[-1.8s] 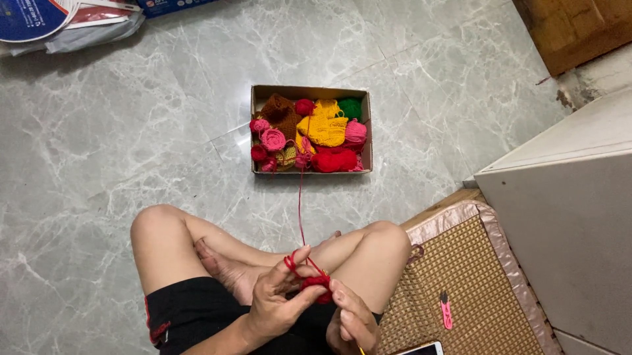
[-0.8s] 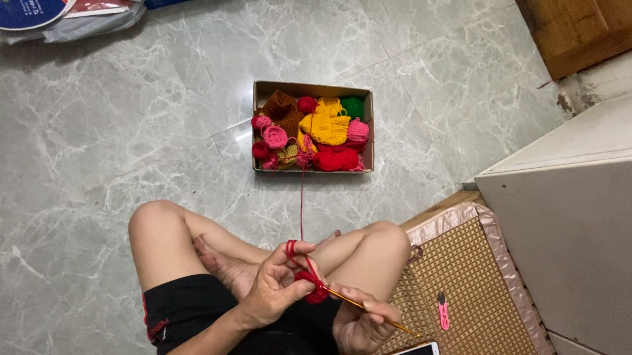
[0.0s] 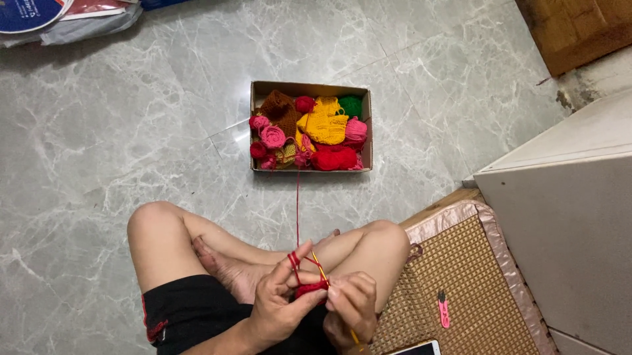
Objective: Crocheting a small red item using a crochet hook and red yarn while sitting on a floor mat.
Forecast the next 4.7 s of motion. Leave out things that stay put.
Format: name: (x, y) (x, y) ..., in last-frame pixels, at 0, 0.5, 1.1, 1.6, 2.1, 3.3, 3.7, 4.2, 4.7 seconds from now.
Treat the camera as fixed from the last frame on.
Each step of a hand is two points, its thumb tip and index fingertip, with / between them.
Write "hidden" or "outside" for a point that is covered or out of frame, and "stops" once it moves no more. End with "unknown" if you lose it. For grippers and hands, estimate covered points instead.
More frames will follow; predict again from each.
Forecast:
gold crochet hook: (336, 299) (359, 309) (335, 292) (361, 301) (345, 292) (354, 276) (351, 296) (349, 283) (371, 296)
small red crocheted piece: (311, 290) (296, 286) (312, 292) (295, 281) (317, 293) (337, 291) (318, 282) (321, 297) (317, 291)
left hand: (322, 298)/(310, 245) (303, 287)/(308, 247) (321, 295)/(311, 240) (302, 280)/(304, 264) (325, 295)/(299, 231) (287, 284)/(301, 243) (324, 292)/(318, 243) (324, 307)/(320, 257) (321, 295)/(318, 281)
right hand: (325, 304)/(329, 295) (364, 321)/(355, 304) (327, 295)/(328, 285) (363, 311)/(357, 297) (352, 301)/(344, 289) (366, 277)/(356, 271) (343, 297)/(341, 285) (367, 288)/(358, 278) (383, 300)/(373, 290)

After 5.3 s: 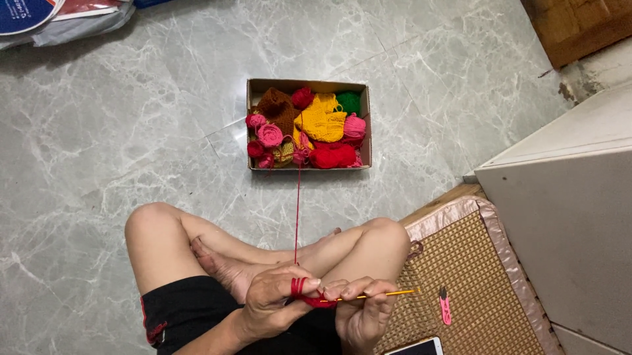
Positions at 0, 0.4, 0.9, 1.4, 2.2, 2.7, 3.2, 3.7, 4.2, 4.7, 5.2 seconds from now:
gold crochet hook: (369, 297) (373, 303) (363, 322) (372, 308) (360, 314) (350, 293) (339, 286) (336, 289) (363, 293) (353, 291) (348, 282)
small red crocheted piece: (320, 299) (321, 303) (320, 291) (318, 290) (306, 283) (310, 286) (307, 283) (311, 295) (297, 290) (312, 287) (310, 280)
left hand: (320, 303)/(318, 285) (321, 303)/(320, 285) (322, 293)/(320, 277) (317, 288)/(310, 256) (308, 284)/(309, 251) (313, 286)/(298, 229) (319, 293)/(301, 231) (315, 305)/(310, 235) (299, 295)/(307, 245) (322, 292)/(306, 240) (317, 285)/(317, 259)
right hand: (383, 300)/(368, 291) (381, 308)/(373, 300) (371, 342)/(364, 321) (370, 315)/(364, 299) (359, 326)/(353, 308) (353, 303)/(348, 290) (342, 294)/(335, 283) (343, 304)/(338, 291) (374, 297)/(364, 288) (358, 300)/(349, 288) (360, 286)/(348, 279)

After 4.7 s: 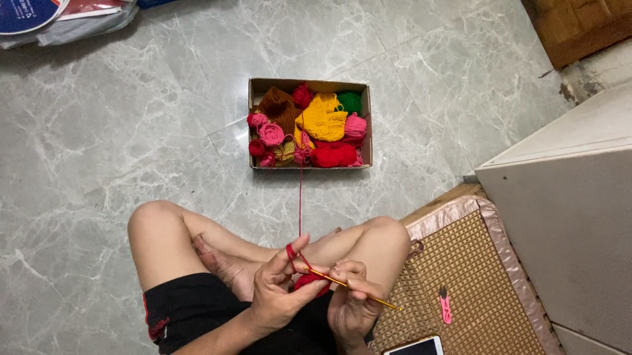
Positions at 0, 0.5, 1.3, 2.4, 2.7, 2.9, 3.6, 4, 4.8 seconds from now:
gold crochet hook: (353, 289) (348, 280) (355, 272) (353, 296) (357, 303) (356, 303) (357, 293) (348, 290) (354, 296)
small red crocheted piece: (312, 285) (311, 279) (311, 277) (304, 284) (295, 281) (288, 278) (317, 294) (324, 294) (326, 287)
left hand: (322, 290)/(306, 239) (317, 284)/(317, 257) (317, 278)/(319, 245) (311, 283)/(318, 249) (301, 281)/(310, 259) (293, 278)/(295, 264) (323, 295)/(324, 252) (327, 295)/(317, 239) (283, 233)/(274, 216)
right hand: (358, 298)/(349, 286) (360, 285)/(348, 278) (366, 275)/(356, 268) (355, 306)/(351, 293) (358, 314)/(354, 300) (358, 314)/(354, 301) (359, 302)/(354, 291) (344, 296)/(344, 287) (352, 303)/(351, 293)

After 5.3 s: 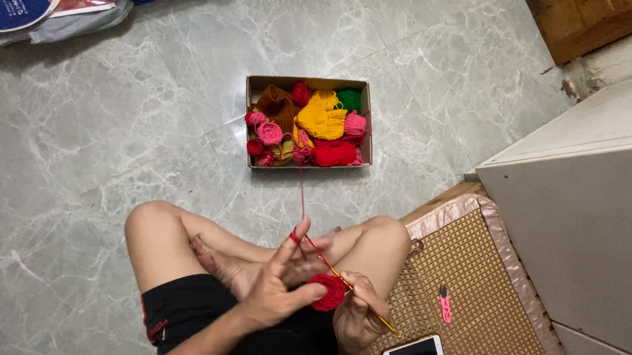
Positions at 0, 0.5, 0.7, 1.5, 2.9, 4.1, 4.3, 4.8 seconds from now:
small red crocheted piece: (327, 292) (320, 290) (316, 287) (303, 294) (316, 280) (318, 282) (320, 286) (327, 293)
left hand: (318, 293)/(306, 224) (325, 285)/(308, 227) (320, 283)/(305, 222) (310, 287)/(319, 231) (319, 281)/(291, 220) (328, 295)/(302, 227) (328, 295)/(299, 228) (330, 301)/(287, 226)
right hand: (358, 305)/(357, 292) (357, 302)/(354, 289) (368, 297)/(362, 283) (373, 293)/(365, 283) (344, 295)/(342, 281) (359, 304)/(352, 292) (360, 308)/(351, 296) (356, 300)/(355, 290)

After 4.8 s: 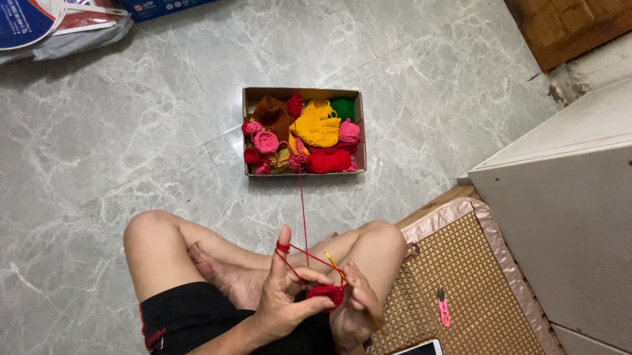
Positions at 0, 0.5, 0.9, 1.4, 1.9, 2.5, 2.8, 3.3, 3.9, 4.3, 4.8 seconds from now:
gold crochet hook: (352, 287) (348, 281) (345, 289) (340, 285) (341, 287) (345, 283) (357, 281) (363, 284) (370, 292) (367, 298) (342, 318)
small red crocheted piece: (325, 297) (316, 294) (313, 290) (321, 290) (328, 294) (320, 289) (316, 290) (314, 291) (315, 295) (319, 297) (311, 282)
left hand: (328, 305)/(284, 232) (317, 297)/(290, 229) (314, 292)/(271, 224) (310, 290)/(285, 225) (294, 266)/(292, 220) (321, 294)/(310, 238) (315, 298)/(311, 253) (312, 296)/(312, 267) (316, 299)/(314, 275) (319, 302)/(318, 282) (313, 283)/(302, 260)
right hand: (354, 304)/(352, 294) (365, 282)/(353, 275) (356, 296)/(346, 286) (350, 293)/(342, 285) (355, 286)/(344, 283) (355, 291)/(346, 281) (372, 281)/(356, 278) (381, 284)/(365, 281) (379, 295)/(365, 287) (376, 304)/(364, 292) (338, 330)/(335, 310)

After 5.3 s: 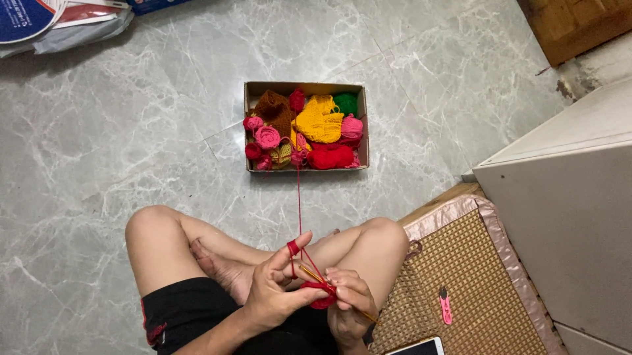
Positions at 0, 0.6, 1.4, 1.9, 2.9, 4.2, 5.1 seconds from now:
gold crochet hook: (339, 294) (348, 302) (345, 298) (347, 292) (364, 300) (352, 303) (346, 270)
small red crocheted piece: (319, 294) (314, 292) (315, 296) (318, 289) (300, 291) (291, 284) (307, 278)
left hand: (321, 296)/(306, 235) (314, 296)/(307, 234) (316, 297)/(313, 267) (325, 293)/(297, 223) (306, 291)/(291, 220) (298, 284)/(309, 238) (300, 279)/(306, 251)
right hand: (342, 305)/(335, 293) (352, 312)/(344, 297) (356, 307)/(348, 296) (348, 300)/(343, 287) (369, 309)/(363, 296) (356, 316)/(349, 302) (357, 271)/(348, 266)

